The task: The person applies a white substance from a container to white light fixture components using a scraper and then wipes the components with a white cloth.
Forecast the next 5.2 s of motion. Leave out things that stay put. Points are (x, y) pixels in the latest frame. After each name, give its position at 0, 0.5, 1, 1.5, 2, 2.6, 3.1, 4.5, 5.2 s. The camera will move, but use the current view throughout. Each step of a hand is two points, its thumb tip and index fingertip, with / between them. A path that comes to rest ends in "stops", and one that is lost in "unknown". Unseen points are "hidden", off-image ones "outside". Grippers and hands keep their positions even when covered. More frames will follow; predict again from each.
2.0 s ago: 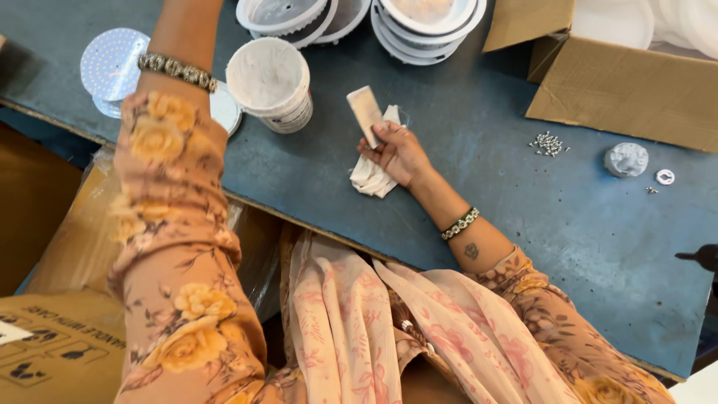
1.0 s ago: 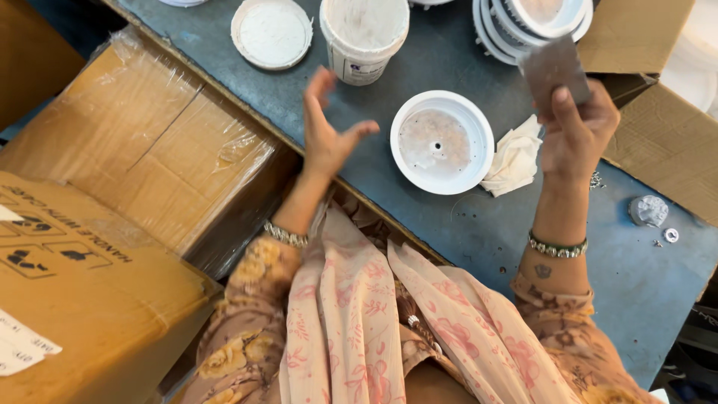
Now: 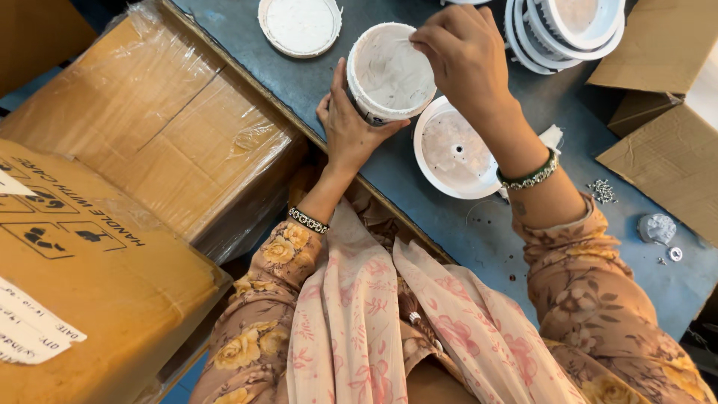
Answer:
flat metal scraper: (452, 35) (384, 38) (380, 56) (442, 49) (463, 37) (462, 36) (504, 134) (453, 143) (483, 161)
round white light fixture housing: (462, 147) (462, 147) (462, 147) (462, 147) (462, 147) (462, 147) (462, 147) (450, 159) (448, 160)
white plastic paste tub: (390, 75) (387, 72) (382, 70) (390, 72) (391, 74) (392, 74) (377, 67) stops
left hand: (409, 125)/(339, 64) (411, 126)/(343, 64) (410, 125)/(343, 63) (407, 125)/(340, 64) (404, 125)/(339, 65) (405, 125)/(336, 65) (401, 147)/(385, 117) (413, 133)/(404, 138) (416, 136)/(413, 125)
right hand: (418, 45)/(421, 41) (398, 35)/(398, 33) (385, 63)/(381, 60) (450, 49)/(451, 40) (476, 43)/(475, 35) (481, 41)/(481, 37) (512, 129)/(517, 128) (452, 160)/(447, 144) (496, 176)/(492, 161)

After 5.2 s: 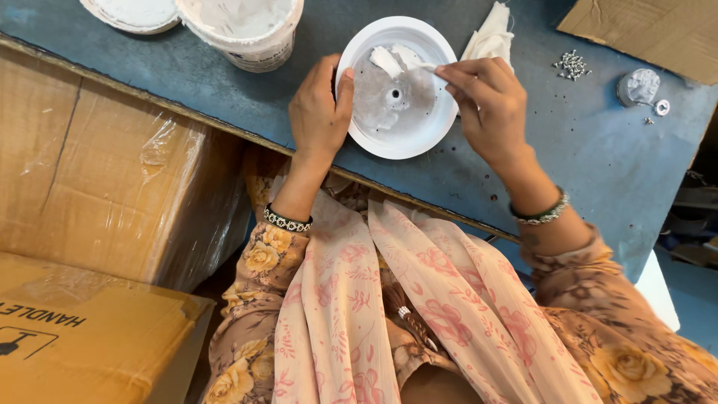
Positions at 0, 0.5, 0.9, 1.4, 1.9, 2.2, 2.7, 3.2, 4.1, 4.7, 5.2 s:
flat metal scraper: (432, 76) (450, 76) (447, 77) (444, 77) (445, 76) (444, 76) (455, 72) (408, 59) (403, 63) (400, 68) (433, 61)
left hand: (350, 73)/(344, 61) (391, 401)/(410, 346) (457, 403)/(462, 391) outside (502, 374)/outside (519, 376)/(484, 388) (353, 122)/(348, 80) (356, 90)/(345, 66) (361, 79)/(353, 62) stops
right hand: (451, 88)/(442, 73) (455, 79)/(451, 65) (452, 81)/(447, 67) (451, 82)/(446, 68) (452, 82)/(446, 68) (451, 82)/(446, 67) (460, 73)/(454, 59) (415, 58)/(412, 50) (416, 57)/(405, 46) (412, 87)/(394, 73) (444, 69)/(441, 58)

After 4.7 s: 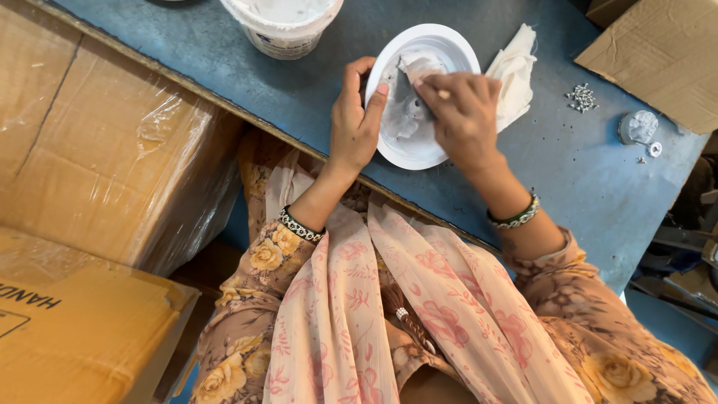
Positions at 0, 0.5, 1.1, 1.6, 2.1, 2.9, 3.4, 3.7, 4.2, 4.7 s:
flat metal scraper: (424, 76) (457, 74) (455, 66) (438, 103) (450, 117) (455, 106) (420, 100) (411, 108) (397, 118) (402, 131)
left hand: (383, 83)/(375, 63) (381, 84)/(375, 65) (380, 84)/(373, 65) (374, 84)/(368, 65) (373, 84)/(367, 66) (377, 82)/(372, 61) (375, 80)/(375, 59) (374, 80)/(373, 60) (369, 83)/(370, 63) (363, 83)/(364, 63)
right hand: (432, 96)/(418, 81) (466, 83)/(466, 73) (466, 76)/(466, 70) (445, 123)/(434, 112) (478, 135)/(472, 122) (453, 134)/(466, 100) (411, 127)/(426, 101) (417, 127)/(417, 119) (402, 129)/(393, 124) (414, 147)/(404, 146)

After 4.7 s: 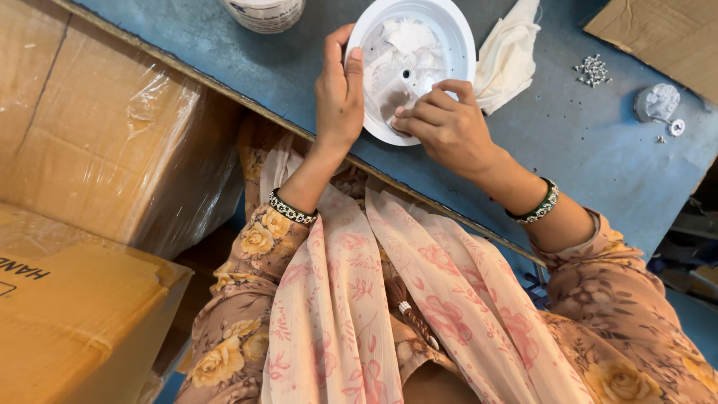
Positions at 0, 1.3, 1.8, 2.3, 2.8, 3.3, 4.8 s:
flat metal scraper: (397, 104) (550, 57) (563, 60) (577, 32) (486, 67) (475, 88) hidden
round white light fixture housing: (409, 67) outside stops
white cloth rag: (507, 58) (507, 58) (557, 34) (443, 68) (461, 104) (431, 116) (438, 115)
left hand: (354, 51)/(355, 30) (447, 136)/(448, 128) (512, 90)/(532, 52) (469, 123)/(472, 88) (474, 86)/(481, 42) (457, 82)/(427, 90) (432, 132)/(423, 111)
right hand: (410, 121)/(399, 120) (576, 71)/(563, 66) (592, 71)/(584, 66) (606, 43)/(594, 47) (496, 56)/(493, 59) (486, 72)/(476, 81) (428, 148)/(422, 151)

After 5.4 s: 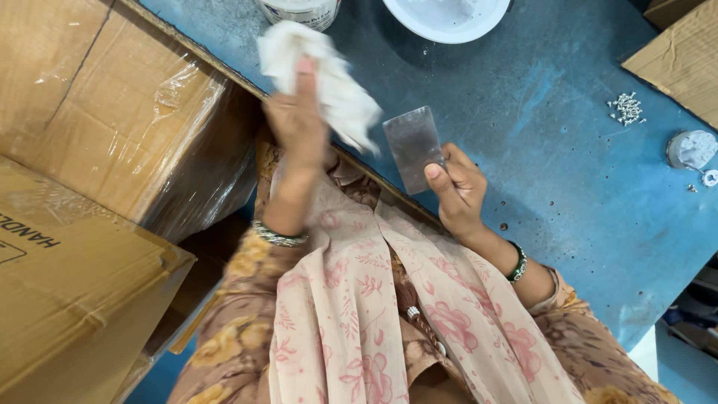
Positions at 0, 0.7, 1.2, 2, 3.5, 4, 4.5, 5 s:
flat metal scraper: (415, 149) (406, 161) (402, 148) (517, 122) (443, 113) (412, 115) (419, 153) (431, 119)
white cloth rag: (320, 84) (392, 119) (370, 102) (386, 116) (355, 112) (456, 161) (439, 118) (351, 106)
left hand: (331, 79)/(348, 106) (405, 128)/(404, 123) (383, 100)/(384, 117) (399, 131)/(415, 130) (373, 119)/(367, 88) (420, 145)/(444, 131) (414, 128)/(427, 114) (362, 117)/(339, 84)
right hand: (430, 166)/(435, 182) (422, 168)/(428, 176) (419, 163)/(427, 172) (500, 159)/(488, 181) (462, 135)/(431, 140) (435, 155)/(439, 136) (428, 159)/(435, 146) (443, 142)/(441, 123)

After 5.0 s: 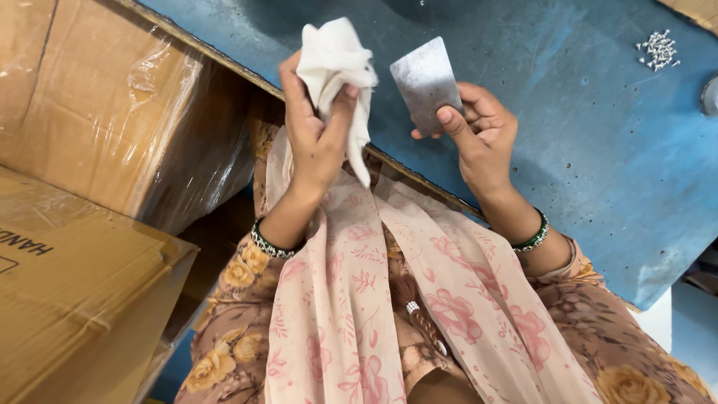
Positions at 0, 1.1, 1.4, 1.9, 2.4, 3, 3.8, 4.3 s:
flat metal scraper: (427, 86) (396, 123) (413, 107) (415, 62) (460, 67) (460, 65) (460, 62) (443, 69)
white cloth rag: (338, 79) (372, 171) (350, 115) (424, 99) (373, 101) (402, 126) (385, 117) (412, 130)
left hand: (351, 90)/(323, 55) (382, 138)/(399, 126) (345, 109)/(365, 85) (421, 120)/(445, 93) (373, 104)/(396, 95) (407, 120)/(408, 109) (399, 110)/(396, 99) (420, 124)/(427, 100)
right hand: (441, 111)/(439, 89) (425, 128)/(431, 142) (439, 117)/(439, 133) (469, 102)/(429, 103) (480, 85)/(460, 99) (475, 98)/(459, 119) (445, 96)/(447, 72) (434, 111)/(434, 77)

